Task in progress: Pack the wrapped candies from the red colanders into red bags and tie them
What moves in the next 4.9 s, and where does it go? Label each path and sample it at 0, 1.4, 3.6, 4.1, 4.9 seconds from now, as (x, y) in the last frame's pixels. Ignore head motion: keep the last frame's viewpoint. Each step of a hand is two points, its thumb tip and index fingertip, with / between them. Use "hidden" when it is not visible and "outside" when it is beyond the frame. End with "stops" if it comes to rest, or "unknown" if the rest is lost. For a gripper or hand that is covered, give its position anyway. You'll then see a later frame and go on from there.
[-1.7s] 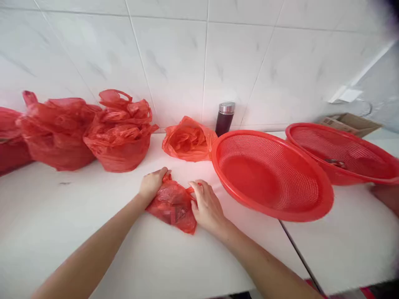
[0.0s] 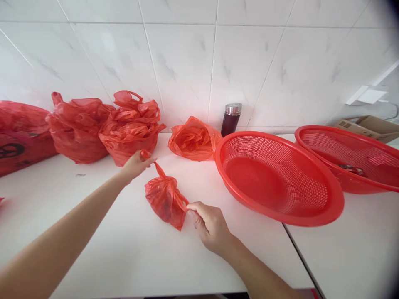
small red plastic bag of candies: (166, 200) (178, 202) outside (18, 203) (18, 203)
red plastic colander: (279, 177) (279, 177) (279, 177) (279, 177) (268, 175)
red plastic colander: (352, 159) (352, 159) (352, 159) (352, 159) (370, 155)
left hand: (158, 157)/(154, 157) (169, 170)/(170, 176) outside unknown
right hand: (193, 211)/(186, 213) (193, 198)/(192, 192) (192, 200)/(192, 201) (190, 211)/(189, 213) (383, 172)/outside

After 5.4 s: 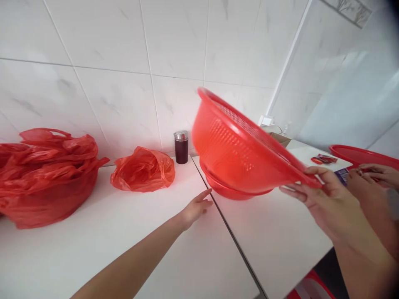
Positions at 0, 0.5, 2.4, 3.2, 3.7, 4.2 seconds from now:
red plastic colander: (234, 188) (244, 164) stops
red plastic colander: (249, 149) (189, 213) (212, 185) stops
small red plastic bag: hidden hidden (114, 209) (90, 260) (100, 274) (151, 268)
open orange-red supply bag: (143, 170) (143, 170) (149, 169) (135, 174) stops
right hand: (298, 182)/(308, 174) (239, 230)/(246, 217) (138, 192)/(139, 192) (137, 221)/(139, 203) (159, 273)/(138, 266) (179, 288)/(152, 260)

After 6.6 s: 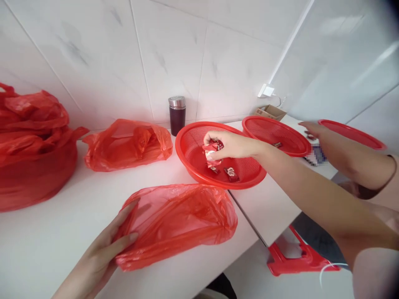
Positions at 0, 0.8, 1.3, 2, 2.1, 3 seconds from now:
handful of wrapped candies: (213, 153) (174, 222) (179, 229) stops
handful of wrapped candies: (228, 173) (228, 173) (228, 173) (220, 163) (227, 153) (236, 163)
left hand: (136, 226)/(139, 200) (139, 230)/(132, 199) (139, 233)/(131, 199) (139, 235)/(129, 200) (138, 235)/(129, 200) (139, 230)/(131, 199)
right hand: (209, 158)/(207, 149) (175, 217)/(171, 213) (210, 167)/(205, 155) (217, 168)/(212, 161) (222, 160)/(216, 153) (231, 154)/(236, 157)

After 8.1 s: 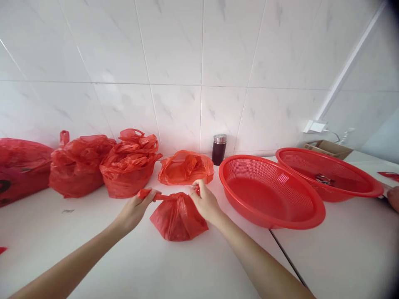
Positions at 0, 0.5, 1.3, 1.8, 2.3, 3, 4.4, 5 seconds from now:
small red plastic bag: (178, 218) (187, 215) (189, 209) (184, 212) (184, 208) (188, 205) (32, 236) (32, 236)
left hand: (157, 190)/(161, 197) (176, 187)/(176, 193) (179, 195)/(175, 193) (166, 193)/(165, 197) (158, 190)/(159, 198) (180, 198)/(179, 202) (120, 183)/(121, 178) (190, 156)/(190, 156)
right hand: (189, 190)/(193, 188) (193, 201)/(191, 195) (206, 198)/(198, 193) (197, 196)/(190, 196) (202, 193)/(197, 192) (213, 183)/(211, 179) (192, 202)/(189, 199) (197, 201)/(193, 194)

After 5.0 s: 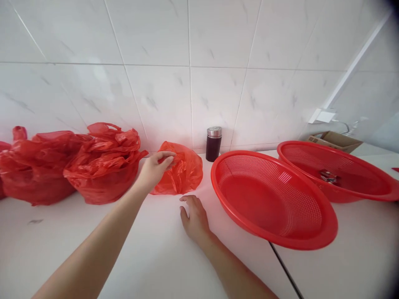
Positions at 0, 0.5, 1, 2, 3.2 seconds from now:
small red plastic bag: (175, 170) (112, 202) (105, 297) outside outside
open orange-red supply bag: (185, 169) (178, 177) (169, 198) stops
left hand: (173, 157)/(175, 156) (36, 209)/(39, 198) (64, 257)/(76, 214) (125, 265)/(132, 260) (152, 283)/(145, 259)
right hand: (184, 209)/(179, 201) (184, 204)/(180, 200) (157, 221)/(155, 216) (191, 270)/(184, 241) outside

